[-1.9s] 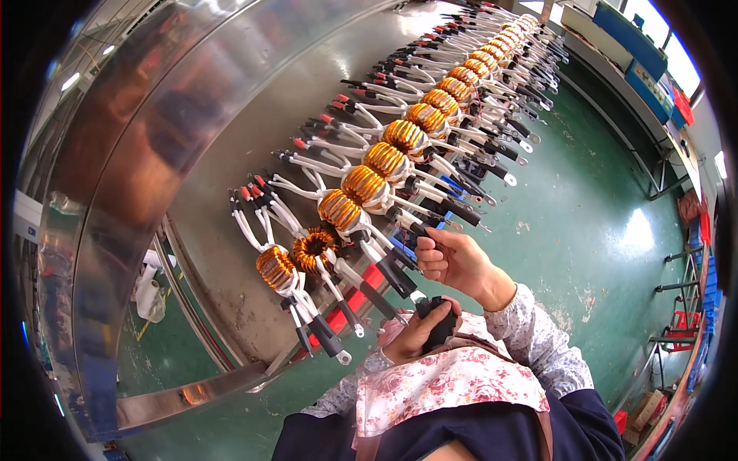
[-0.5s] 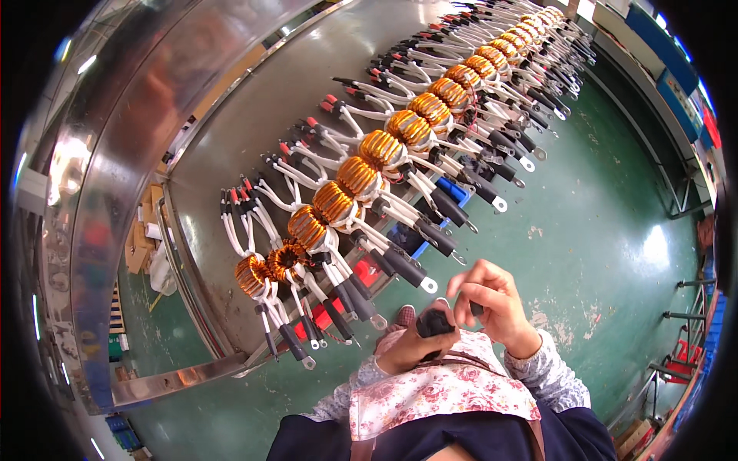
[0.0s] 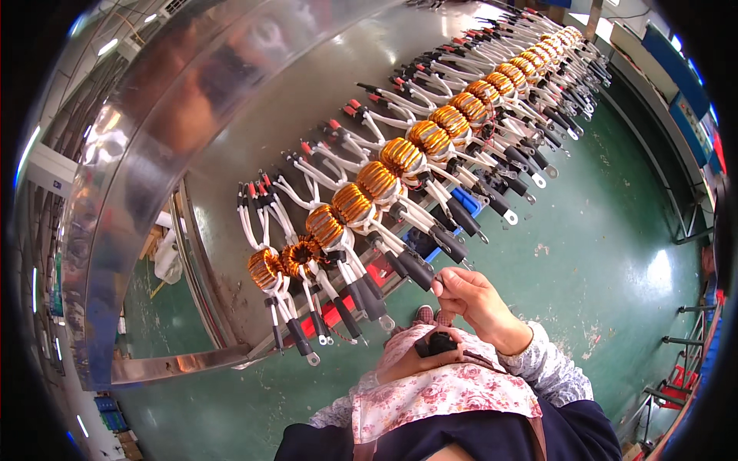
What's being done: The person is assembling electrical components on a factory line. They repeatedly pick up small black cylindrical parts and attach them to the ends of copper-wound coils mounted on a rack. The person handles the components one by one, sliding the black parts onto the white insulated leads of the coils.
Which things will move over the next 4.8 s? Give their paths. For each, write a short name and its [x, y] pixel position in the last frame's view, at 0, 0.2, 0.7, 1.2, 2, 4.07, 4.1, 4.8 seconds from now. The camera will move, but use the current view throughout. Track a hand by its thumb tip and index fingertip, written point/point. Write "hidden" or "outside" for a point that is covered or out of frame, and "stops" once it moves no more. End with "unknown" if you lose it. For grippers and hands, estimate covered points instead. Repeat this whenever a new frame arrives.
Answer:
bundle of black sleeves: [437, 345] [436, 331] [430, 327] [433, 329] [437, 331] [433, 330] stops
left hand: [455, 354]/[456, 344] [456, 336]/[459, 327] [447, 332]/[452, 320] [452, 337]/[457, 324] [453, 339]/[458, 325] stops
right hand: [448, 269]/[436, 294] [444, 269]/[437, 291] [453, 270]/[440, 286] [452, 275]/[436, 289] [466, 266]/[458, 296] [447, 269]/[431, 289] [447, 269]/[432, 289] [450, 269]/[438, 287]

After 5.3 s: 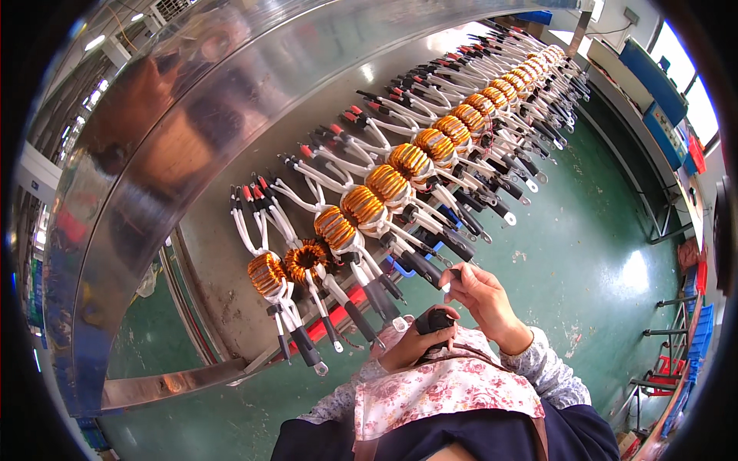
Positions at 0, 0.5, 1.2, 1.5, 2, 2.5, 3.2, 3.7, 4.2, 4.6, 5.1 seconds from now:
bundle of black sleeves: [435, 324] [436, 322] [437, 322] [435, 324] [437, 324] [437, 325] [431, 333] [429, 329] [450, 317] [446, 313] [439, 313]
black heat-shrink sleeve: [454, 274] [453, 274] [450, 273] [452, 265] [442, 262] [428, 258] [429, 257] [425, 256] stops
black heat-shrink sleeve: hidden hidden hidden hidden hidden hidden hidden hidden [459, 306] [478, 272] [465, 261]
left hand: [454, 329]/[456, 319] [455, 330]/[458, 318] [455, 330]/[456, 319] [454, 331]/[456, 320] [455, 333]/[458, 322] [454, 335]/[458, 323] [448, 342]/[451, 336] [451, 332]/[450, 322] [469, 320]/[472, 313] [466, 311]/[467, 313] [455, 306]/[458, 317]
right hand: [469, 266]/[446, 276] [466, 266]/[448, 272] [462, 261]/[446, 281] [457, 253]/[449, 280] [451, 253]/[440, 278] [435, 248]/[427, 271] [430, 244]/[427, 264] [434, 301]/[430, 303] [460, 300]/[459, 295] [479, 258]/[470, 273] [471, 249]/[457, 272]

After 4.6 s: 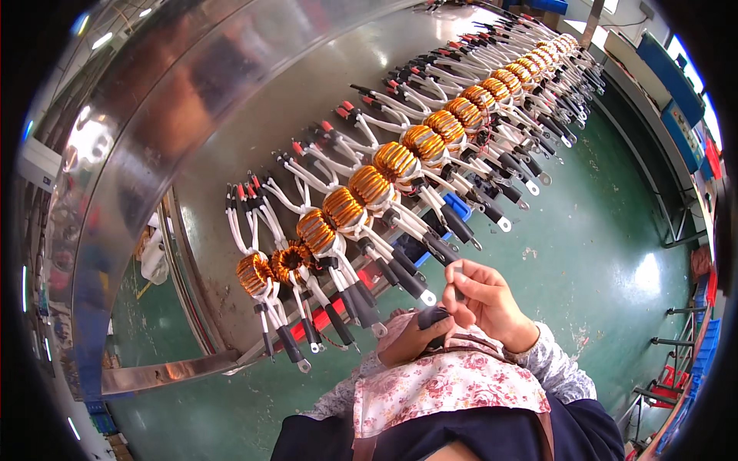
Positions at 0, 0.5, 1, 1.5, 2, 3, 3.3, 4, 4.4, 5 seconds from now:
bundle of black sleeves: [432, 319] [425, 319] [421, 321] [422, 322] [423, 322] [424, 324] [422, 324] [426, 325] [430, 329] [408, 353]
black heat-shrink sleeve: [459, 285] [448, 270] [444, 272] [434, 261] [426, 238] [432, 246] [430, 248] [417, 246] [437, 249] [437, 249]
left hand: [452, 319]/[455, 321] [441, 313]/[445, 323] [435, 315]/[441, 319] [436, 315]/[440, 325] [436, 312]/[441, 323] [437, 316]/[439, 328] [435, 316]/[439, 327] [443, 325]/[452, 318] [452, 330]/[454, 317] [451, 329]/[451, 317]
right hand: [462, 269]/[451, 284] [455, 257]/[440, 280] [454, 261]/[437, 282] [436, 257]/[425, 278] [428, 239]/[423, 265] [432, 251]/[425, 273] [431, 251]/[425, 271] [433, 242]/[423, 261] [427, 336]/[433, 326] [439, 334]/[439, 333]

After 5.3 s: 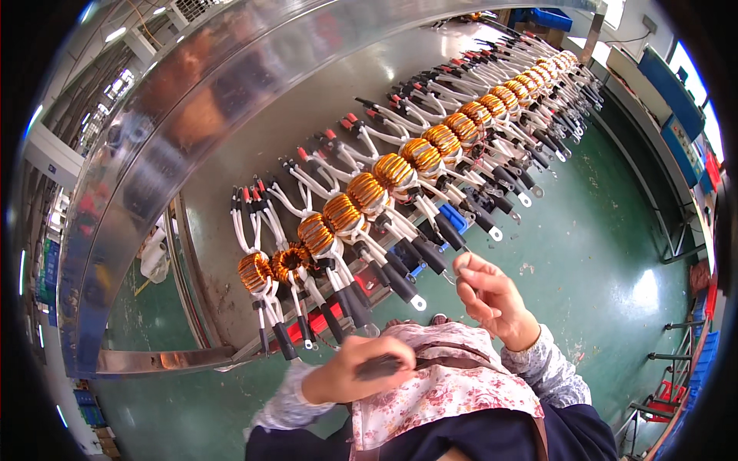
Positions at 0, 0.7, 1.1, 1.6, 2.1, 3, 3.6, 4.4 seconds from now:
bundle of black sleeves: [378, 368] [395, 235] [397, 235] [399, 236] [402, 236] [400, 242] [387, 234] [409, 210]
black heat-shrink sleeve: hidden [440, 263] [433, 263] [435, 263] [428, 253] [416, 249] [425, 255] [425, 255]
left hand: [413, 370]/[412, 359] [405, 241]/[402, 219] [406, 240]/[402, 220] [403, 241]/[404, 221] [393, 243]/[404, 221] [404, 245]/[403, 229] [413, 247]/[408, 226] [410, 213]/[421, 198]
right hand: [470, 269]/[464, 277] [448, 256]/[439, 279] [447, 258]/[437, 284] [447, 255]/[438, 279] [435, 244]/[429, 268] [420, 243]/[417, 263] [437, 261]/[436, 290] [468, 248]/[464, 257]

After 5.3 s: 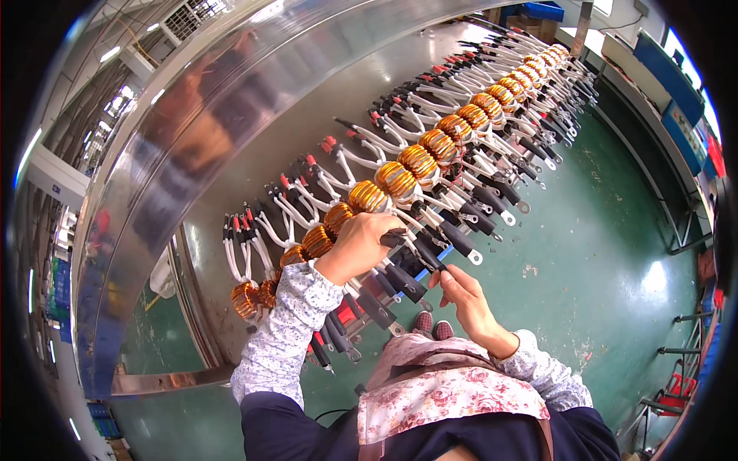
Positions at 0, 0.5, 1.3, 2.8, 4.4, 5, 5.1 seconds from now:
bundle of black sleeves: [393, 237] [395, 241] [381, 228] [400, 239] stops
black heat-shrink sleeve: [437, 266] [430, 263] [422, 255] hidden hidden hidden hidden
black heat-shrink sleeve: hidden hidden hidden [451, 280] [440, 265] [427, 248] [427, 248]
left hand: [387, 242]/[402, 228] [388, 244]/[406, 230] [401, 237]/[398, 230] [394, 239]/[408, 228] [400, 242]/[412, 228] stops
right hand: [447, 270]/[434, 288] [438, 271]/[431, 282] [429, 252]/[425, 271] [454, 267]/[441, 289] [442, 251]/[435, 275] [434, 240]/[430, 261] [433, 240]/[429, 260]

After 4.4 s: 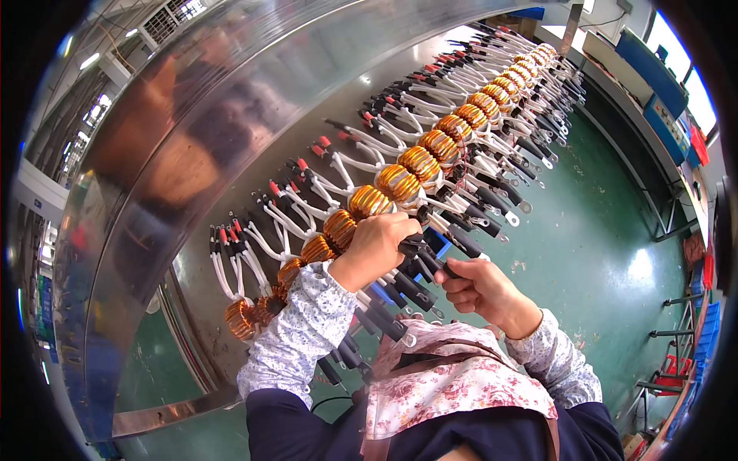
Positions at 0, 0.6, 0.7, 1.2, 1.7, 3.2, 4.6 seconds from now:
bundle of black sleeves: [411, 245] [408, 244] [407, 243] [404, 241] [429, 283] [428, 226] [435, 231]
black heat-shrink sleeve: [449, 270] [433, 253] [433, 253] [432, 253] hidden hidden hidden
left hand: [403, 249]/[416, 233] [404, 245]/[416, 231] [405, 244]/[417, 231] [408, 244]/[415, 229] [453, 294]/[454, 278] [443, 235]/[442, 223] [450, 240]/[444, 228]
right hand: [450, 256]/[444, 280] [439, 245]/[437, 267] [438, 244]/[436, 265] [446, 251]/[445, 274] [457, 293]/[453, 278] [476, 251]/[458, 262] [458, 243]/[462, 262]

